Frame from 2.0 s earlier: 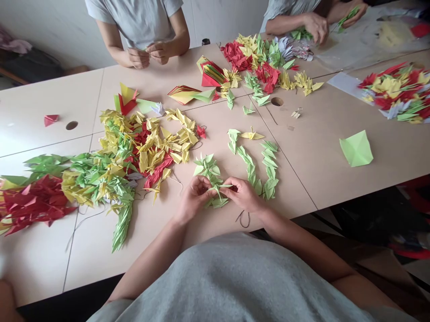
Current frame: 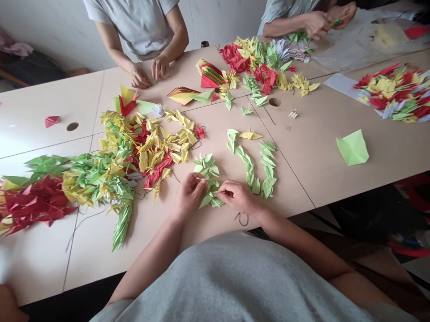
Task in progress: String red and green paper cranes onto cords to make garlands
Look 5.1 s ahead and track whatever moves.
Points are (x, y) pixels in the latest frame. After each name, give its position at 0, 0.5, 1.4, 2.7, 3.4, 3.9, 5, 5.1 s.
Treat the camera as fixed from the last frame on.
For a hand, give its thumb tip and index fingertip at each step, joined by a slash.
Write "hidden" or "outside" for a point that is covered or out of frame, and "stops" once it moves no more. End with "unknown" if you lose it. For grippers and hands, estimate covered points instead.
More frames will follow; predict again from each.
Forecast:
left hand: (206, 180)/(203, 179) (205, 178)/(205, 173) (208, 198)/(209, 193) (215, 188)/(214, 188) (217, 194)/(215, 188) (221, 198)/(217, 190) (213, 190)/(216, 192) (213, 190)/(214, 188)
right hand: (217, 193)/(220, 198) (220, 185)/(217, 185) (218, 205)/(216, 204) (215, 200)/(217, 193) (222, 193)/(213, 187) (225, 191)/(217, 186) (220, 192)/(221, 191) (220, 193)/(221, 191)

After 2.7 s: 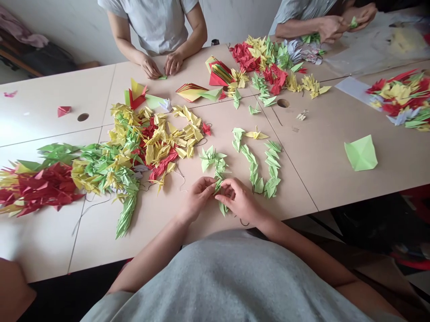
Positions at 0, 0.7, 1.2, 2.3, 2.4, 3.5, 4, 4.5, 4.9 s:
left hand: (218, 184)/(217, 184) (219, 191)/(218, 184) (223, 194)/(220, 187) (216, 186)/(219, 188) (216, 186)/(217, 185) (221, 193)/(215, 190) (221, 191)/(213, 192) (219, 186)/(211, 186) (219, 185)/(213, 187)
right hand: (217, 196)/(220, 189) (225, 190)/(216, 183) (228, 188)/(221, 182) (223, 188)/(224, 187) (222, 189)/(224, 188) (220, 190)/(225, 194) (220, 189)/(225, 193) stops

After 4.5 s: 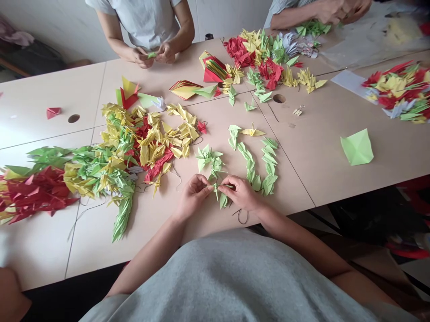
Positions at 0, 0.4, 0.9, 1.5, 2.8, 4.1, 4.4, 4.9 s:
left hand: (215, 186)/(207, 186) (215, 185)/(210, 186) (211, 182)/(207, 185) (214, 186)/(207, 184) (214, 182)/(209, 182) (219, 206)/(223, 201) (227, 200)/(232, 195) (227, 191)/(222, 189)
right hand: (218, 187)/(223, 191) (219, 186)/(222, 192) (216, 197)/(215, 185) (226, 196)/(220, 179) (236, 186)/(235, 180) (234, 185)/(235, 183) (234, 187)/(234, 185) (227, 198)/(221, 192)

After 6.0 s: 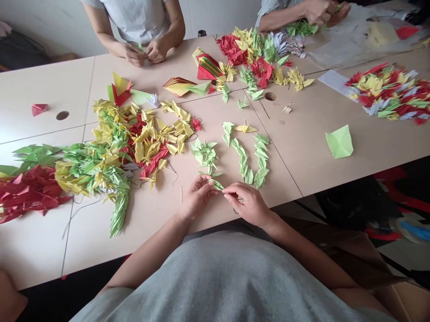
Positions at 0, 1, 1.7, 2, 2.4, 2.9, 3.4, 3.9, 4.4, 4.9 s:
left hand: (214, 182)/(212, 180) (219, 186)/(215, 180) (223, 192)/(221, 182) (224, 193)/(222, 181) (219, 196)/(221, 181) (223, 187)/(220, 181) (221, 186)/(215, 187) (226, 193)/(219, 194) (223, 192)/(214, 196) (221, 188)/(215, 195)
right hand: (227, 194)/(222, 196) (224, 190)/(221, 194) (227, 180)/(229, 187) (226, 183)/(227, 190) (227, 184)/(227, 190) (230, 180)/(229, 187) (221, 193)/(222, 186) (220, 190)/(225, 191) (219, 192)/(227, 194) (220, 190)/(227, 195)

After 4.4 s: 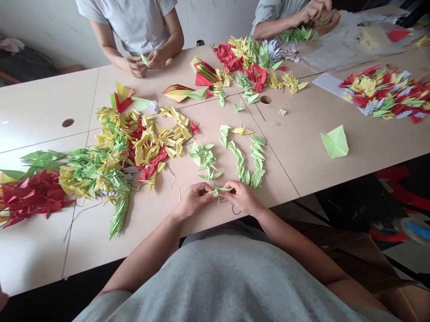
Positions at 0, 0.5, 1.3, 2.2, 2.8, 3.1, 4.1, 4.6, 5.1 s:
left hand: (220, 193)/(212, 198) (217, 188)/(213, 196) (218, 189)/(214, 198) (215, 182)/(212, 193) (214, 182)/(212, 193) (217, 189)/(210, 200) (199, 171)/(196, 177) (198, 164)/(197, 169) (198, 165)/(197, 171)
right hand: (216, 193)/(224, 195) (217, 191)/(224, 196) (218, 190)/(224, 195) (222, 201)/(223, 207) (235, 192)/(238, 200) (232, 194)/(235, 200) (224, 202)/(229, 207) (222, 187)/(221, 174) (216, 178)/(220, 175)

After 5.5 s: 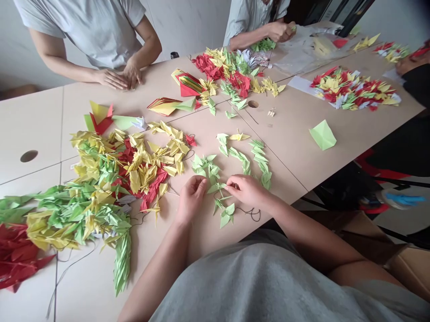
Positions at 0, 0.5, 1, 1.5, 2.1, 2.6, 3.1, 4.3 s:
string of light green paper cranes: (216, 188) (217, 191) (217, 195) (216, 194) (215, 195) (216, 195) (215, 199) (216, 203)
left hand: (207, 180)/(206, 184) (209, 181)/(207, 181) (207, 181)/(204, 180) (201, 179)/(193, 173) (202, 179)/(197, 171) (198, 178)/(194, 176) (195, 179)/(192, 175) (205, 180)/(197, 168)
right hand: (226, 187)/(229, 191) (218, 176)/(217, 179) (221, 181)/(213, 184) (220, 174)/(215, 175) (204, 170)/(204, 172) (210, 171)/(210, 174) (216, 176)/(217, 179) (206, 174)/(204, 176)

